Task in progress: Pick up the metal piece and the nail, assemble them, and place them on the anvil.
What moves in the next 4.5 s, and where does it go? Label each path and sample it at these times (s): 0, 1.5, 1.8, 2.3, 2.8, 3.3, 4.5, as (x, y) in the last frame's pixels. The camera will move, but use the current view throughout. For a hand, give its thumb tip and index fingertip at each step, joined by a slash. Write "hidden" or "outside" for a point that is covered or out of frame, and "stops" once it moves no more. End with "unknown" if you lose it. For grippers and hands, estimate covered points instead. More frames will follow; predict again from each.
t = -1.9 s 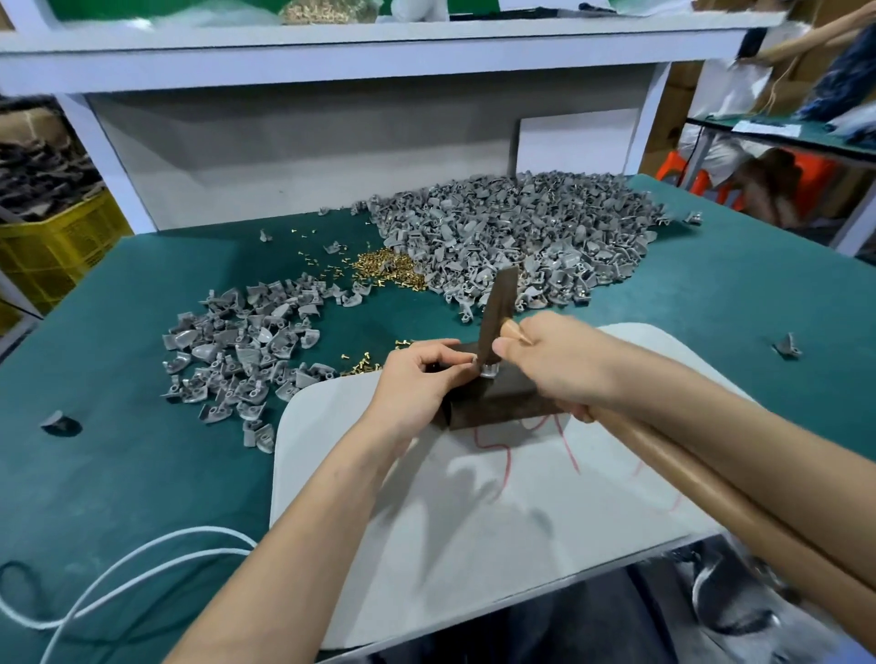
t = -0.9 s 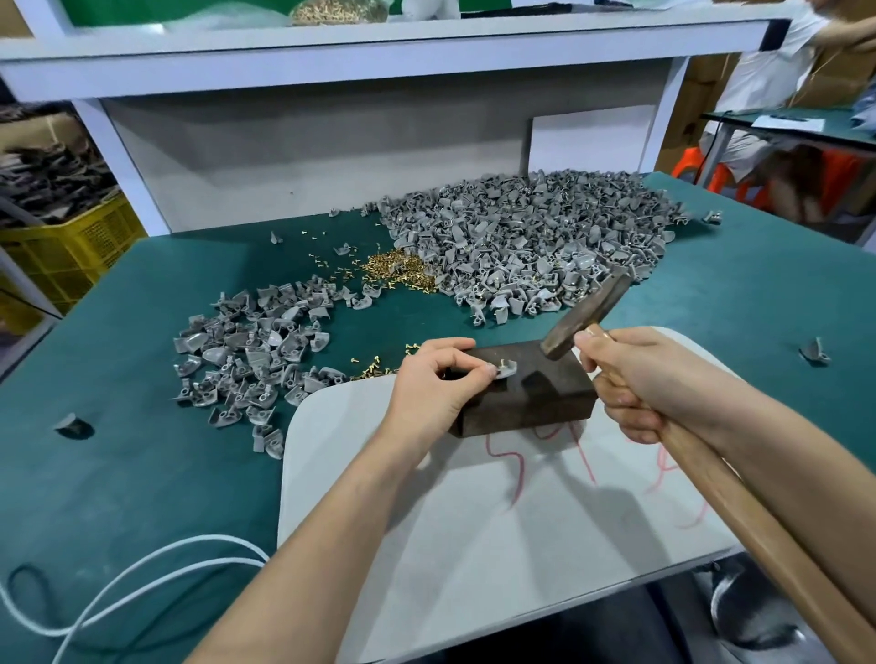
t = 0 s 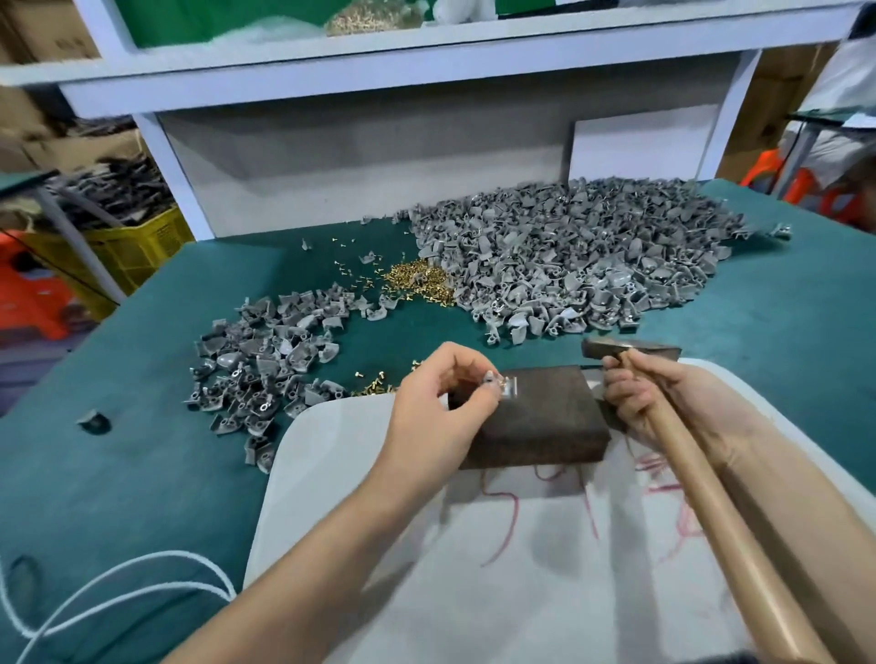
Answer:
wooden-handled hammer: (682, 452) (639, 451) (643, 446) (646, 459) (645, 461) (665, 525) (665, 525)
small gray metal piece: hidden hidden hidden hidden hidden (498, 362) (534, 398)
left hand: (496, 385)/(497, 384) (331, 356)/(343, 363) (311, 365)/(322, 367) (300, 369)/(322, 356) (310, 359)/(308, 348) (488, 311)/(491, 314) (538, 367)/(530, 343)
right hand: (617, 352)/(607, 363) (610, 352)/(589, 358) (612, 350)/(597, 372) (632, 360)/(639, 365) (632, 362)/(637, 364) (544, 374)/(542, 363) (545, 374)/(544, 364)

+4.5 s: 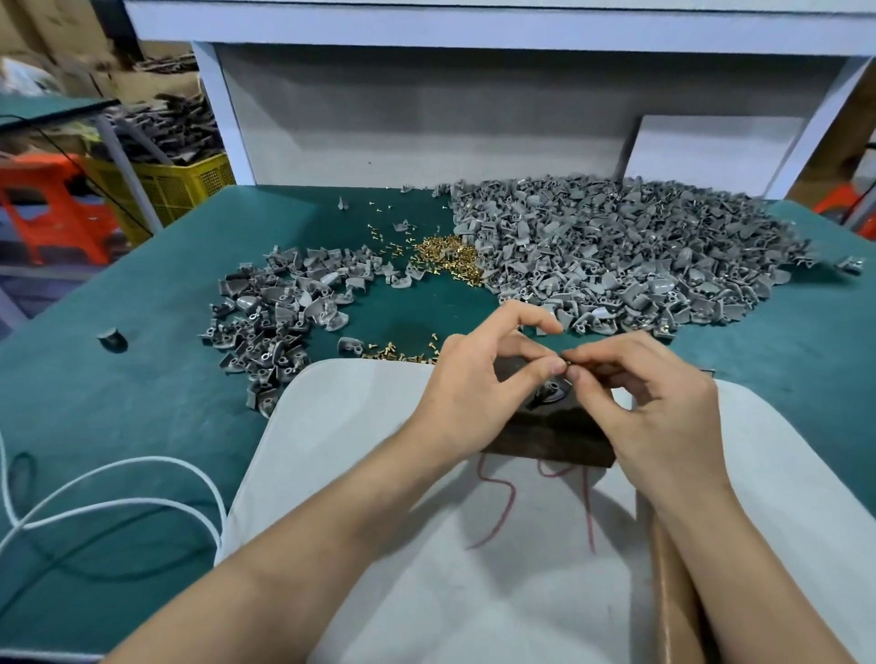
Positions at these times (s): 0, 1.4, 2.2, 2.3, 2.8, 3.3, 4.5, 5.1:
small gray metal piece: (550, 390) (563, 362) (563, 369) (563, 370) (563, 371) (564, 378) (566, 361) (566, 360)
small brass nail: (567, 363) (570, 373) (568, 380) (568, 379) (570, 378) (570, 385) (573, 373) (571, 372)
left hand: (560, 359)/(556, 332) (556, 379)/(573, 332) (556, 386)/(565, 352) (556, 389)/(566, 354) (554, 394)/(568, 354) (554, 395)/(570, 354) (553, 383)/(568, 344) (556, 386)/(569, 346)
right hand: (566, 367)/(567, 356) (572, 374)/(570, 375) (566, 375)/(570, 381) (566, 378)/(570, 383) (564, 381)/(567, 378) (571, 387)/(572, 390) (570, 368)/(570, 370) (571, 365)/(571, 370)

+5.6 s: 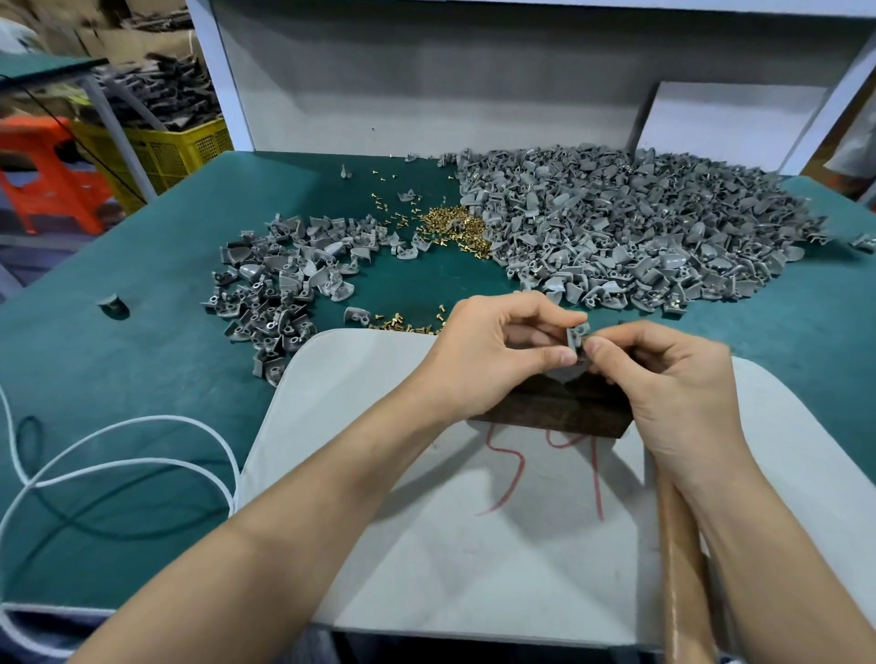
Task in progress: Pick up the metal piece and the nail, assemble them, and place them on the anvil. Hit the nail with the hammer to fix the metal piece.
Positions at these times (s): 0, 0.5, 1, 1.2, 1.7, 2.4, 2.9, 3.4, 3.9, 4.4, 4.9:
wooden-handled hammer: (672, 504) (672, 504) (672, 504) (672, 504) (671, 465) (765, 472) (740, 456) (735, 458) (684, 475) (694, 453) (725, 443)
small gray metal piece: (576, 337) (576, 338) (572, 339) (576, 334) (573, 325) (558, 355) (558, 357) (555, 357) (544, 363) (555, 354) (558, 351)
small brass nail: (582, 346) (581, 347) (578, 350) (584, 344) (585, 342) (560, 348) stops
left hand: (567, 360)/(581, 318) (566, 363)/(580, 321) (569, 364)/(577, 325) (573, 358)/(577, 323) (579, 350)/(573, 314) (542, 358)/(541, 352) (540, 358)/(539, 353) stops
right hand: (578, 339)/(583, 346) (578, 338)/(577, 345) (575, 339)/(579, 348) (589, 330)/(581, 346) (642, 369)/(680, 373) (630, 321)/(646, 371) (590, 298)/(625, 341) (601, 292)/(628, 334) (583, 305)/(604, 349) (585, 296)/(604, 342) (656, 316)/(657, 352)

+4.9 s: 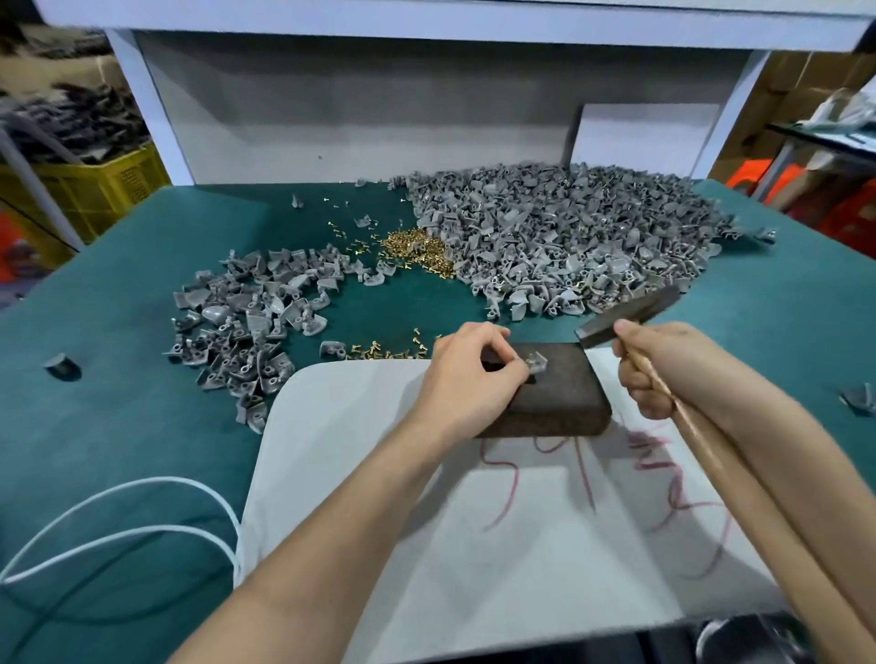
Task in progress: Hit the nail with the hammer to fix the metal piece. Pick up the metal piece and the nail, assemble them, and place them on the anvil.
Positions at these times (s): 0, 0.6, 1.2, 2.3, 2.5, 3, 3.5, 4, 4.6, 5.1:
wooden-handled hammer: (695, 431) (657, 451) (668, 464) (676, 475) (679, 473) (685, 504) stops
small gray metal piece: (333, 350) (333, 350) hidden hidden hidden (432, 306) (540, 347) (544, 353) (560, 353) (559, 345)
left hand: (516, 365)/(516, 369) (514, 360)/(516, 372) (427, 268)/(427, 226) (338, 344)/(344, 344) (329, 342)/(337, 348) (422, 294)/(432, 298) (531, 324)/(544, 322) (538, 331)/(546, 335) (551, 346)/(565, 349) (549, 349)/(571, 318)
right hand: (615, 321)/(621, 353) (607, 345)/(629, 382) (607, 351)/(629, 378) (604, 347)/(621, 367) (606, 347)/(621, 367) (606, 321)/(642, 336) (546, 359)/(552, 338) (544, 367)/(551, 348) (566, 342)/(564, 332) (573, 346)/(574, 345)

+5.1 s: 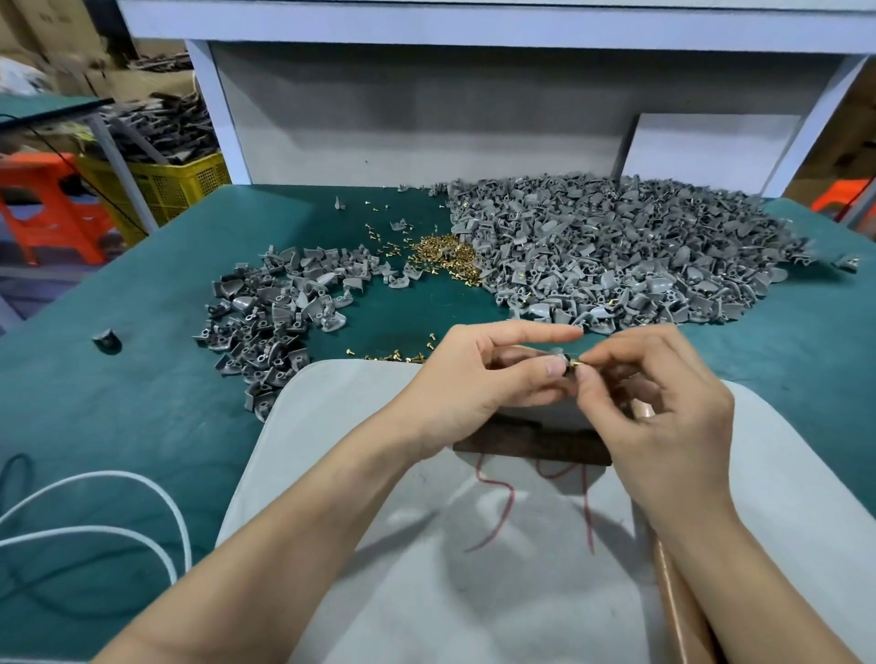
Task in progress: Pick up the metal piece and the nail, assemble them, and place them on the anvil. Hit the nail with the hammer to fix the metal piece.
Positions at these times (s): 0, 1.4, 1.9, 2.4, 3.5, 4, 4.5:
wooden-handled hammer: (667, 568) (667, 568) (667, 568) (667, 568) (658, 499) (777, 499) (697, 480)
small gray metal piece: (563, 363) (568, 367) (567, 373) (568, 366) (517, 335) (537, 390) (536, 389)
small brass nail: (575, 363) (575, 375) (574, 380) (580, 370) (519, 330) (538, 382) (537, 383)
left hand: (557, 366)/(583, 335) (556, 385)/(575, 355) (559, 394)/(578, 361) (560, 385)/(577, 357) (517, 345)/(519, 331) (528, 389)/(529, 381) (520, 389)/(522, 382)
right hand: (583, 365)/(584, 364) (570, 371)/(581, 379) (569, 375)/(577, 386) (600, 347)/(586, 368) (628, 377)/(664, 384) (657, 374)/(667, 403) (563, 316)/(602, 368)

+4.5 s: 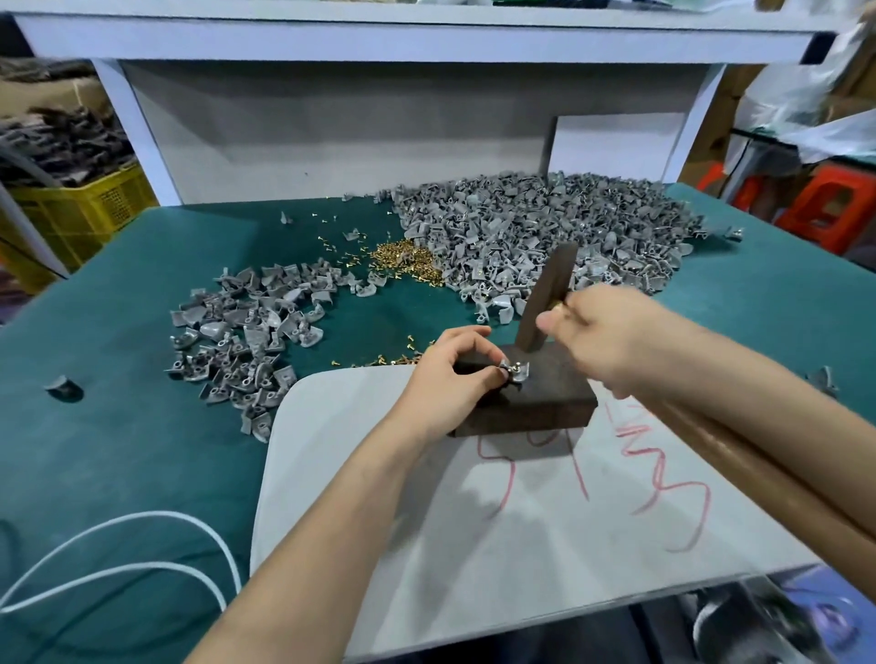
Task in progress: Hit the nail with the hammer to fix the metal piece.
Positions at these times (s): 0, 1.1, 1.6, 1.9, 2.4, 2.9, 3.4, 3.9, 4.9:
wooden-handled hammer: (668, 415) (654, 437) (663, 431) (657, 433) (654, 459) (654, 459) (654, 459) (651, 462) (669, 452)
right hand: (536, 304)/(576, 343) (520, 318)/(557, 349) (600, 342)/(604, 376) (599, 337)/(628, 349) (533, 357)/(524, 360) (527, 349)/(524, 344) (520, 350)/(519, 357) (592, 377)/(631, 403) (568, 341)/(574, 345)

